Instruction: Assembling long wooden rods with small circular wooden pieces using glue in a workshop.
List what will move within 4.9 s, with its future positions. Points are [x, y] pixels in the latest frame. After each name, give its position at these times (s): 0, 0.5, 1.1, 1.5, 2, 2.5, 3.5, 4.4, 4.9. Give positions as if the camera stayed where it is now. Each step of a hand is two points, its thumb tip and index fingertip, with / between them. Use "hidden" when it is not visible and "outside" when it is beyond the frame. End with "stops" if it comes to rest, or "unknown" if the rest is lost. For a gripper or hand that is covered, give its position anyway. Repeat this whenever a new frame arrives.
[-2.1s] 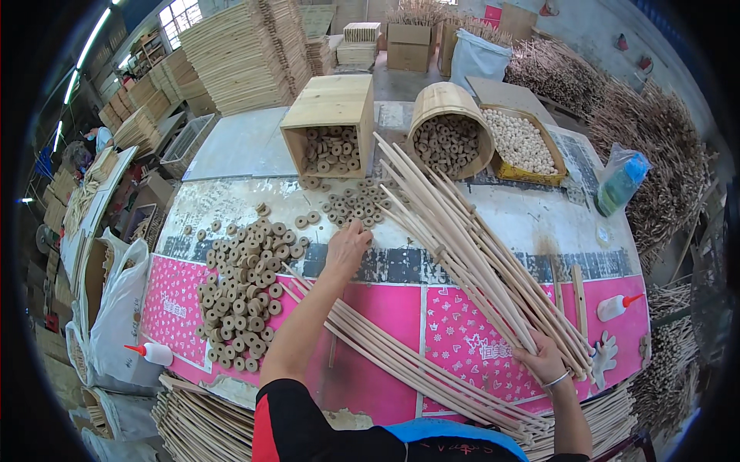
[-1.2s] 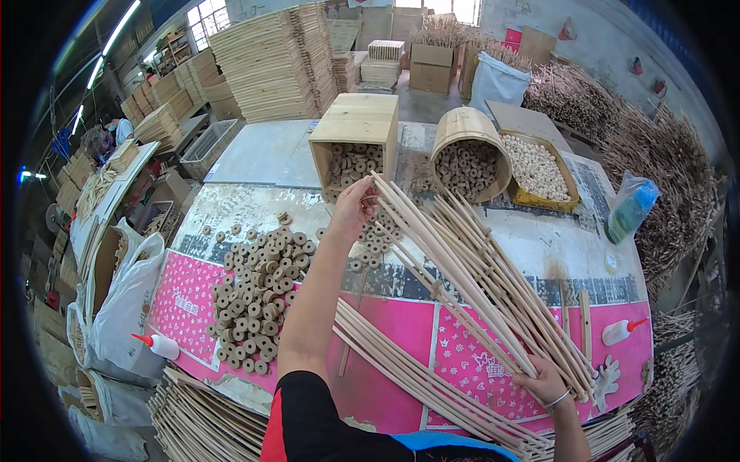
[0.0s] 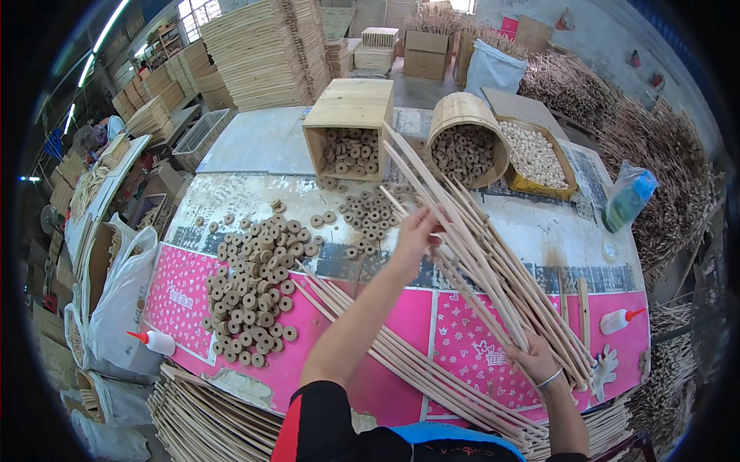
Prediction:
bundle of long wooden rods: [467, 249] [472, 253] [474, 261] [462, 267] [463, 264] [464, 265] [457, 275] [465, 283] [466, 289]
left hand: [434, 212]/[443, 210] [372, 240]/[370, 232] [350, 186]/[354, 181] [354, 173]/[362, 173] [367, 171]/[371, 179] [345, 177]/[357, 179] [390, 206]/[351, 176] [339, 190]/[342, 192] [349, 182]/[348, 183]
right hand: [507, 351]/[507, 345] [514, 349]/[512, 340] [511, 348]/[513, 344] [508, 353]/[512, 347] [506, 351]/[509, 344] [506, 343]/[515, 337] [503, 345]/[508, 327] [511, 350]/[515, 335] [512, 353]/[515, 337]

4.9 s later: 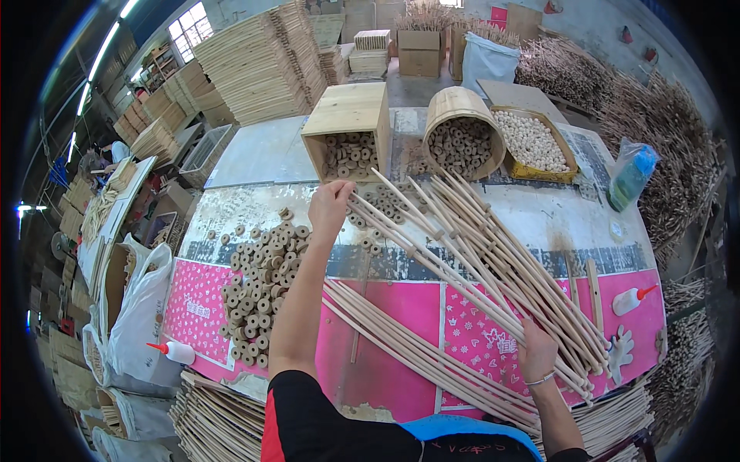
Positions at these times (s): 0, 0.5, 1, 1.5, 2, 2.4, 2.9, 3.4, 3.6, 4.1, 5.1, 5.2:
bundle of long wooden rods: [467, 277] [474, 267] [513, 241] [525, 263] stops
bundle of long wooden rods: [429, 364] [429, 364] [429, 364] [429, 364] [426, 365] [431, 341] [469, 290] [467, 287] [466, 279] stops
left hand: [350, 185]/[349, 186] [390, 200]/[387, 192] [438, 234]/[438, 204] [484, 290]/[502, 260] [445, 287]/[450, 256] [307, 232]/[309, 225] [385, 240]/[384, 226] [383, 239]/[382, 224] [384, 236]/[381, 222] [368, 218]/[375, 220] [376, 236]/[386, 232] [361, 231]/[370, 223]
right hand: [523, 340]/[525, 324] [521, 333]/[523, 318] [562, 304]/[563, 284] [544, 312]/[563, 283] [462, 403]/[470, 372] [474, 394]/[479, 373] [498, 381]/[496, 365] [496, 368]/[499, 351] [500, 367]/[503, 353] [503, 367]/[504, 354] [501, 356]/[503, 343] [501, 360]/[503, 349]

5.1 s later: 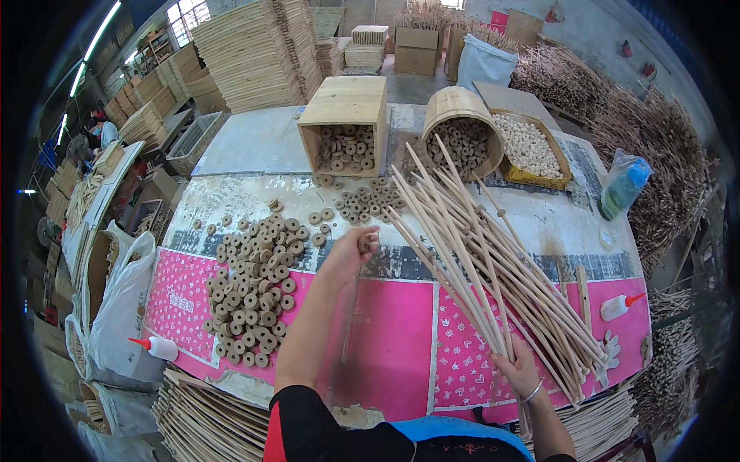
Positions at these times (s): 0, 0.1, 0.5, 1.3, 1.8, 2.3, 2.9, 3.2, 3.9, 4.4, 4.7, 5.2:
bundle of long wooden rods: [460, 275] [457, 275] [448, 284] [451, 283] [452, 282] [452, 282] [444, 284] [444, 286] [459, 268] [448, 281] [449, 285] [449, 277]
left hand: [370, 233]/[379, 229] [355, 227]/[363, 219] [357, 219]/[362, 218] [384, 235]/[378, 235] [385, 236]/[391, 243] [342, 202]/[354, 202] [353, 189]/[360, 198] [355, 194]/[360, 203] [368, 251]/[371, 239] [354, 184]/[360, 187] [352, 189]/[362, 191] [388, 215]/[390, 213]

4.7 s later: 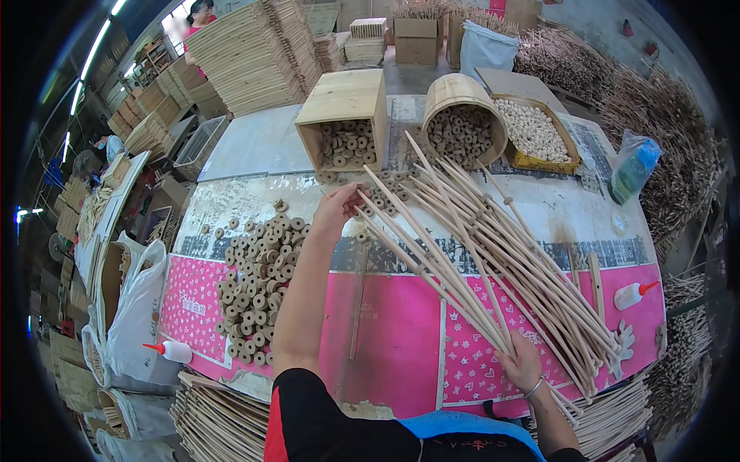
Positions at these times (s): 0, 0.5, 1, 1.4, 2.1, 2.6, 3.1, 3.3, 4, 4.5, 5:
bundle of long wooden rods: [457, 277] [457, 269] [464, 266] [450, 276] [464, 267] [466, 268] [465, 268] [464, 269] [467, 266] [460, 287] [457, 294]
left hand: [354, 185]/[364, 186] [391, 209]/[394, 207] [364, 240]/[362, 229] [342, 176]/[349, 180] [381, 198]/[383, 200] [368, 219]/[366, 207] [368, 217]/[364, 211] [364, 217]/[363, 213] [359, 217]/[359, 212] [372, 188]/[386, 186] [385, 186]/[395, 183]
right hand: [497, 354]/[504, 338] [494, 346]/[502, 330] [502, 347]/[507, 331] [501, 350]/[505, 332] [507, 341]/[512, 321] [506, 342]/[512, 324] [507, 343]/[513, 324] [506, 345]/[511, 325] [502, 348]/[509, 332] [503, 365]/[498, 351] [495, 372]/[487, 359]

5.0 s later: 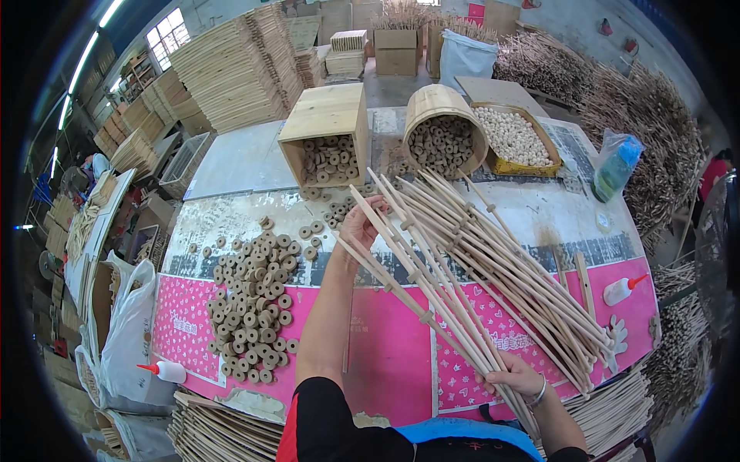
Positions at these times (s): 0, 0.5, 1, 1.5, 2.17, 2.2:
bundle of long wooden rods: [445, 303] [443, 293] [445, 295] [428, 315] [420, 329] [420, 329]
left hand: [369, 200]/[378, 196] [397, 232]/[406, 230] [360, 198]/[354, 183] [370, 182]/[365, 169] [342, 190]/[346, 182] [342, 190]/[347, 182]
right hand: [489, 376]/[479, 364] [483, 367]/[475, 356] [507, 380]/[482, 374] [499, 393]/[475, 393] [494, 396]/[469, 394] [492, 397]/[468, 394]

